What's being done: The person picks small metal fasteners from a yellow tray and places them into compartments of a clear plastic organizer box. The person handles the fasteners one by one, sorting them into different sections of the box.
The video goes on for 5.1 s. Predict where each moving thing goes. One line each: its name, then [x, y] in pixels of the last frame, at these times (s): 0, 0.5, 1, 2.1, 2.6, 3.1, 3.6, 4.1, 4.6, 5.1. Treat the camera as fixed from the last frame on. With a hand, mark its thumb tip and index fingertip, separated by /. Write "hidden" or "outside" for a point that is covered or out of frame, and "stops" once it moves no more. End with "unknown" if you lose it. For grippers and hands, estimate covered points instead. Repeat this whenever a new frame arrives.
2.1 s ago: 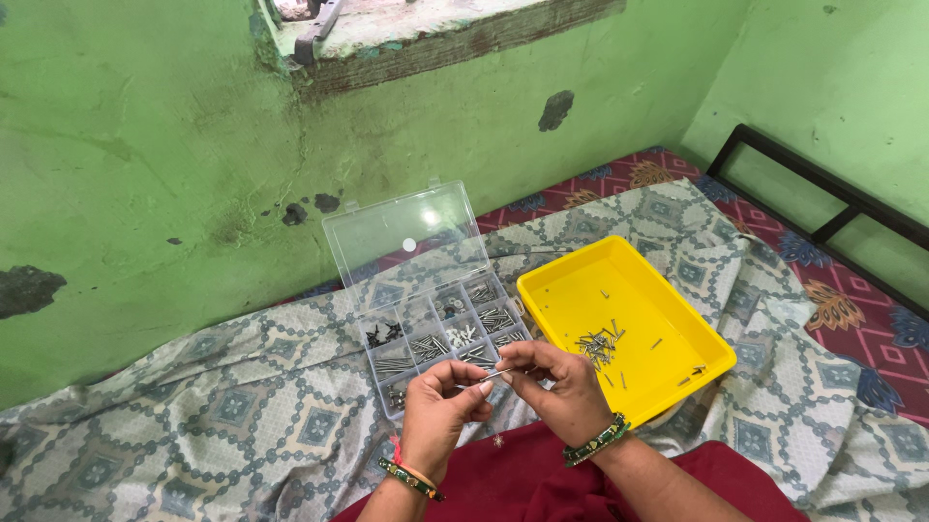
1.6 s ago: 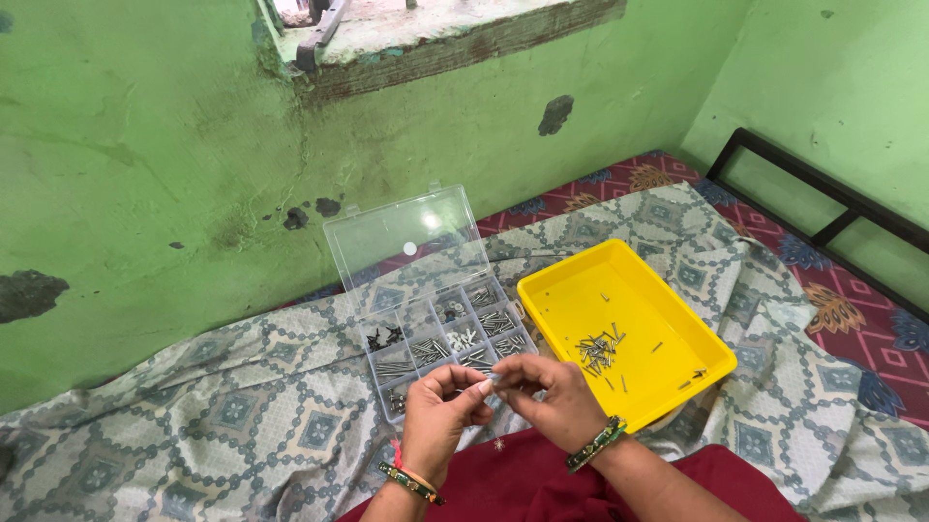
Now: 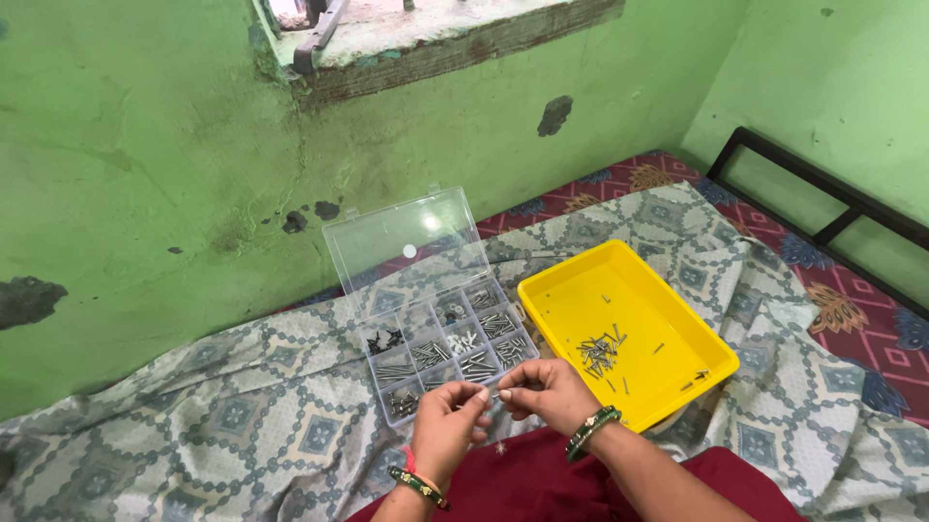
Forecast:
left hand: [484, 392]/[488, 395] [436, 363]/[443, 365] [435, 366]/[442, 367] [450, 376]/[456, 376] [447, 378]/[453, 380] [450, 375]/[457, 377] [468, 379]/[474, 378] [475, 388]/[478, 377] stops
right hand: [508, 393]/[503, 387] [507, 326]/[504, 320] [596, 330]/[592, 323] [634, 334]/[628, 325] [610, 325]/[600, 308] [619, 333]/[610, 318] [505, 363]/[497, 355] [492, 384]/[484, 377] stops

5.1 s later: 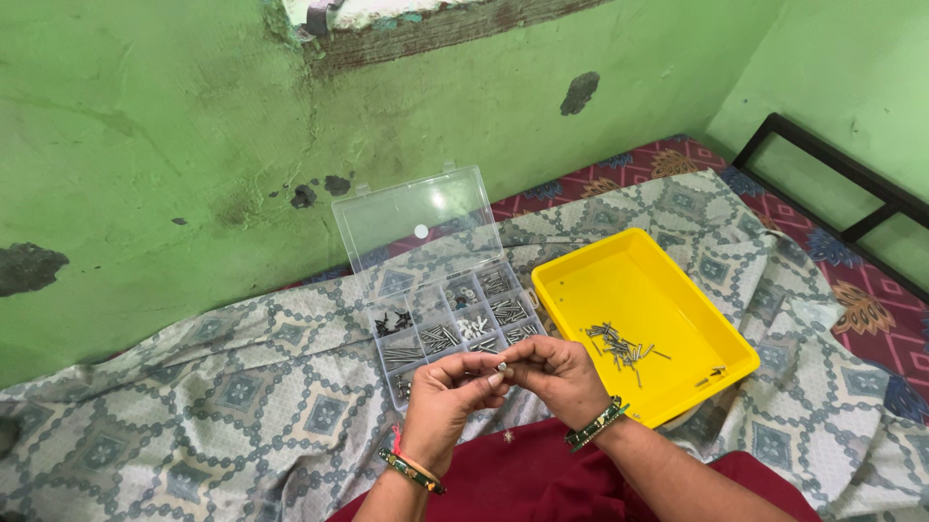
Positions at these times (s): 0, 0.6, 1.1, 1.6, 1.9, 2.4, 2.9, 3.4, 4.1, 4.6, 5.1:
small metal screw: [502, 368] [502, 369] [502, 370] [492, 378] [518, 358] hidden hidden hidden hidden hidden hidden
left hand: [496, 375]/[501, 361] [495, 376]/[502, 360] [493, 368]/[497, 361] [483, 373]/[489, 376] [469, 363]/[475, 364] [459, 356]/[467, 358] [463, 357]/[471, 358] [467, 358]/[475, 359] [429, 347]/[429, 344] [360, 270]/[334, 270] [314, 227]/[354, 241]
right hand: [509, 371]/[501, 361] [510, 371]/[502, 362] [508, 372]/[503, 363] [501, 378]/[495, 374] [525, 357]/[525, 359] [562, 333]/[558, 324] [645, 365]/[645, 356] [614, 364]/[614, 350] [607, 328]/[608, 313] [496, 239]/[505, 221] [528, 191]/[506, 220]

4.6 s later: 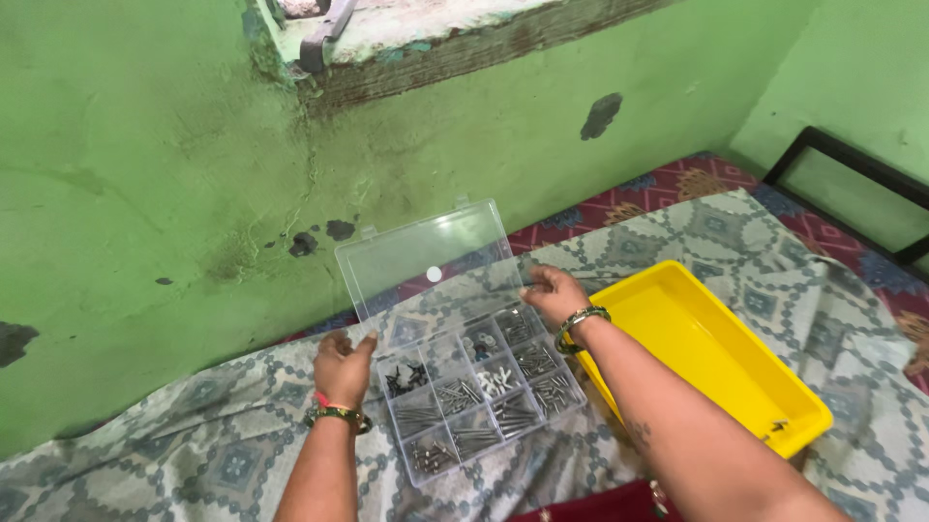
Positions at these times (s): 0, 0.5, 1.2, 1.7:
clear plastic organizer box with hinged lid: [466, 361] [472, 373] [481, 397] [485, 392]
yellow plastic tray: [695, 368] [695, 368] [695, 368] [794, 374]
left hand: [372, 334]/[344, 333] [320, 291]/[365, 300] [477, 460]/[399, 416] [487, 472]/[443, 405]
right hand: [522, 292]/[531, 269] [556, 237]/[532, 267] [519, 409]/[543, 357] [636, 376]/[651, 344]

